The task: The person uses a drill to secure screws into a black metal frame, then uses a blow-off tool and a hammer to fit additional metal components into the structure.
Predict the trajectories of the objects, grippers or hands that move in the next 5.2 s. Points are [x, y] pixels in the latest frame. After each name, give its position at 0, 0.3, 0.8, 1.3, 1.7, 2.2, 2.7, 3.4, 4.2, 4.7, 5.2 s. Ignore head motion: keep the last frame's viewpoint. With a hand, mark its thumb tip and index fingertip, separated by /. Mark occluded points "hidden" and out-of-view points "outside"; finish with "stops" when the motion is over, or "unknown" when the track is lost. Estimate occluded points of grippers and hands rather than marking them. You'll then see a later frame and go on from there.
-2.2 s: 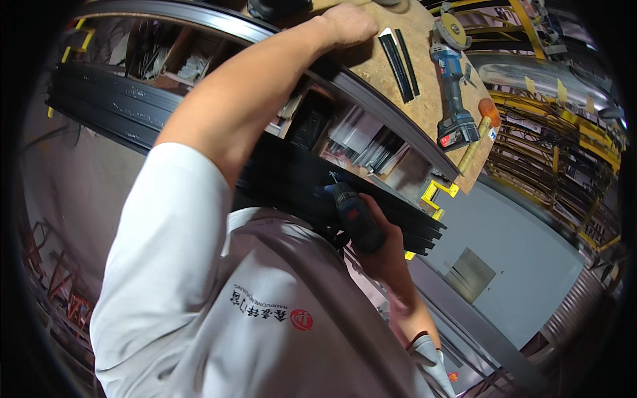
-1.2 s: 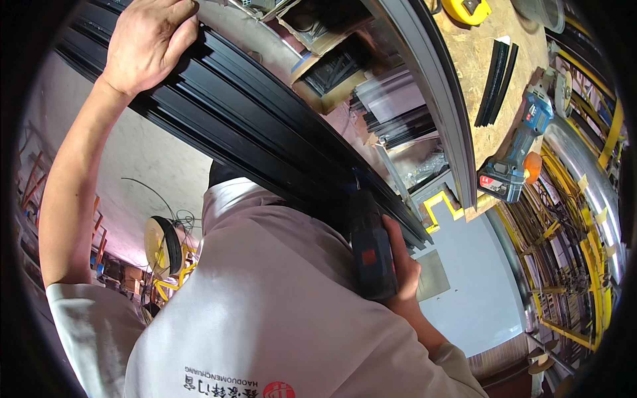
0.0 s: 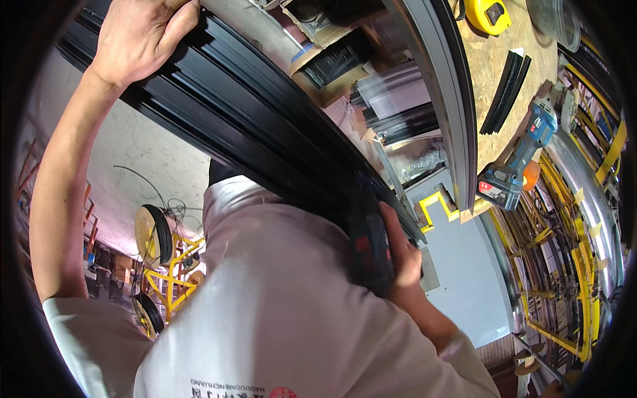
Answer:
small blue cordless drill: [369, 242] [374, 269] [343, 269] [340, 264] [339, 261] [338, 261] [340, 263] [343, 263] [344, 276] [310, 272] [311, 267]
left hand: [202, 6]/[184, 7] [190, 4]/outside outside outside outside outside outside outside outside outside outside
right hand: [370, 249]/[387, 208] [370, 275]/[392, 232] [329, 281]/[368, 243] [323, 273]/[365, 238] [324, 275]/[365, 236] [326, 275]/[361, 233] [330, 278]/[363, 233] [336, 276]/[364, 231] [331, 294]/[368, 244] [295, 282]/[336, 254] [292, 277]/[334, 250]

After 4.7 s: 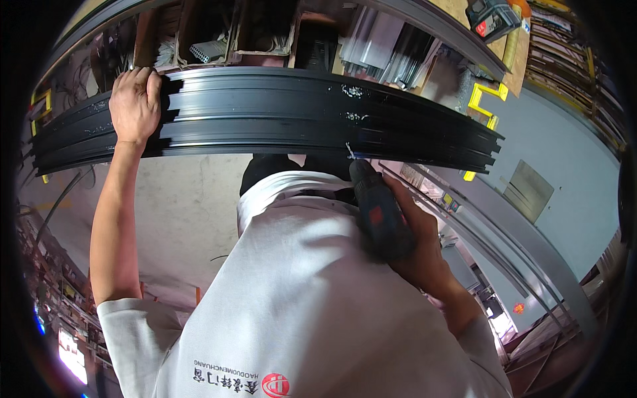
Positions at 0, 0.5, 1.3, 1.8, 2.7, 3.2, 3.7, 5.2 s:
small blue cordless drill: [379, 212] [380, 208] [386, 200] [385, 198] [375, 193] [382, 196] [384, 186] [530, 7]
left hand: [155, 72]/[152, 75] [154, 70]/[149, 74] [153, 74]/[149, 73] [151, 74]/[150, 73] [141, 83]/[143, 74] [154, 72]/[150, 80] [143, 81]/[138, 70] [169, 78]/[162, 84]
right hand: [373, 232]/[390, 176] [369, 230]/[387, 173] [374, 236]/[391, 168] [378, 233]/[391, 165] [381, 217]/[386, 163] [389, 219]/[390, 165] [395, 204]/[386, 154] [517, 5]/[521, 0]

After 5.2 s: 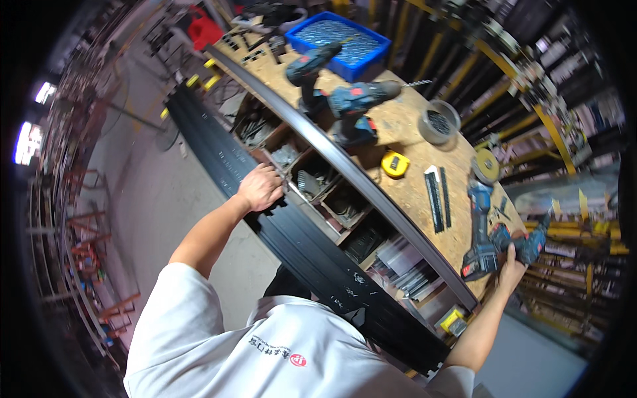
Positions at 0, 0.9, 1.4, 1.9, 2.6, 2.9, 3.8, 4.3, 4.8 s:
large blue cordless drill: [358, 99] [402, 110] [382, 338] [346, 353] [331, 341] [336, 332] [356, 333] [351, 319] [371, 323]
left hand: [281, 190]/[274, 188] [266, 159]/[281, 170] [276, 162]/[276, 155] [270, 157]/[263, 154] [264, 154]/[259, 153] [266, 155]/[260, 154] [262, 155]/[260, 154] [269, 157]/[264, 156] [267, 157]/[261, 157]
right hand: [514, 244]/[523, 239] [363, 108]/[379, 103] [362, 340]/[397, 318] [332, 359]/[358, 339] [326, 355]/[348, 323] [333, 348]/[352, 313] [347, 347]/[370, 314] [352, 338]/[363, 302] [362, 336]/[384, 302]

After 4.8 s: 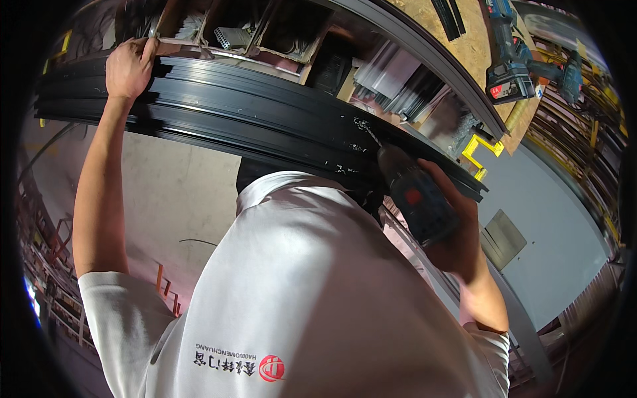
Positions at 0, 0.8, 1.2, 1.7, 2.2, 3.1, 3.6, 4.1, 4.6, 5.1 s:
large blue cordless drill: [416, 199] [402, 178] [426, 208] [196, 199] [171, 168] [168, 140] [170, 112] [169, 109] [153, 98] [187, 69]
left hand: [155, 38]/[150, 45] [157, 38]/[153, 44] [166, 36]/[157, 49] [76, 46]/[76, 49] [85, 50]/[84, 59] [83, 52]/[82, 66] stops
right hand: [406, 219]/[423, 161] [411, 194]/[407, 140] [400, 239]/[418, 159] [136, 226]/[116, 163] [116, 198]/[98, 133] [101, 166]/[96, 114] [83, 158]/[82, 97] [86, 146]/[87, 88] [66, 151]/[72, 82] [88, 112]/[97, 60]

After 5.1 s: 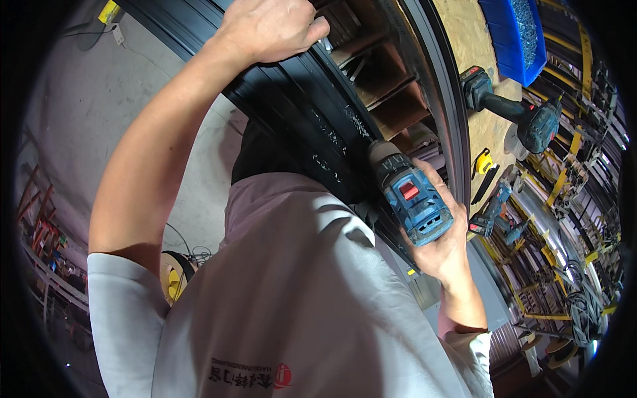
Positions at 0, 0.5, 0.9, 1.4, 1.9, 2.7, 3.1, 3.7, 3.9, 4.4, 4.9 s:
large blue cordless drill: [411, 197] [401, 188] [468, 237] [527, 204] [525, 85] [523, 71] hidden hidden hidden hidden hidden
left hand: [324, 25]/[282, 28] [317, 27]/[281, 30] [312, 23]/[281, 23] [291, 15]/[268, 19] [270, 15]/[251, 21] outside [389, 68]/[389, 48] [308, 211]/[302, 196] [341, 228]/[333, 218] [344, 259]/[342, 254] [328, 291]/[323, 293]
right hand: [403, 219]/[417, 165] [406, 201]/[408, 150] [459, 262]/[471, 230] [548, 247]/[551, 209] [559, 122]/[556, 106] [283, 248]/[278, 249] [277, 240]/[271, 238] [282, 274]/[278, 269] [290, 277]/[279, 268] [324, 271]/[321, 268] [341, 253]/[342, 249]

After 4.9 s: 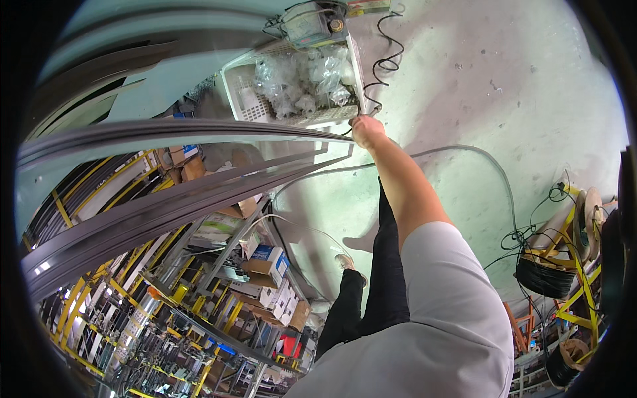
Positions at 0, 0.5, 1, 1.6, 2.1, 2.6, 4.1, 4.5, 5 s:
air blow gun with coiled hose: [355, 123] [404, 115] [353, 374] [245, 396] [202, 355] [206, 344] [240, 350] [248, 359] [256, 362]
left hand: [309, 356]/[312, 360] [308, 346]/[311, 349] [307, 377]/[299, 372] [233, 370]/[246, 369] [241, 349]/[238, 348] [245, 350]/[243, 348] [253, 351]/[251, 348] [264, 355]/[262, 353] [265, 356]/[263, 353]
right hand: [356, 126]/[350, 125] [399, 132]/[396, 123] [327, 360]/[331, 356] outside/[244, 389] [200, 362]/[202, 352] [204, 352]/[208, 342] [237, 352]/[240, 348] [244, 361]/[247, 356] [254, 365]/[257, 360]

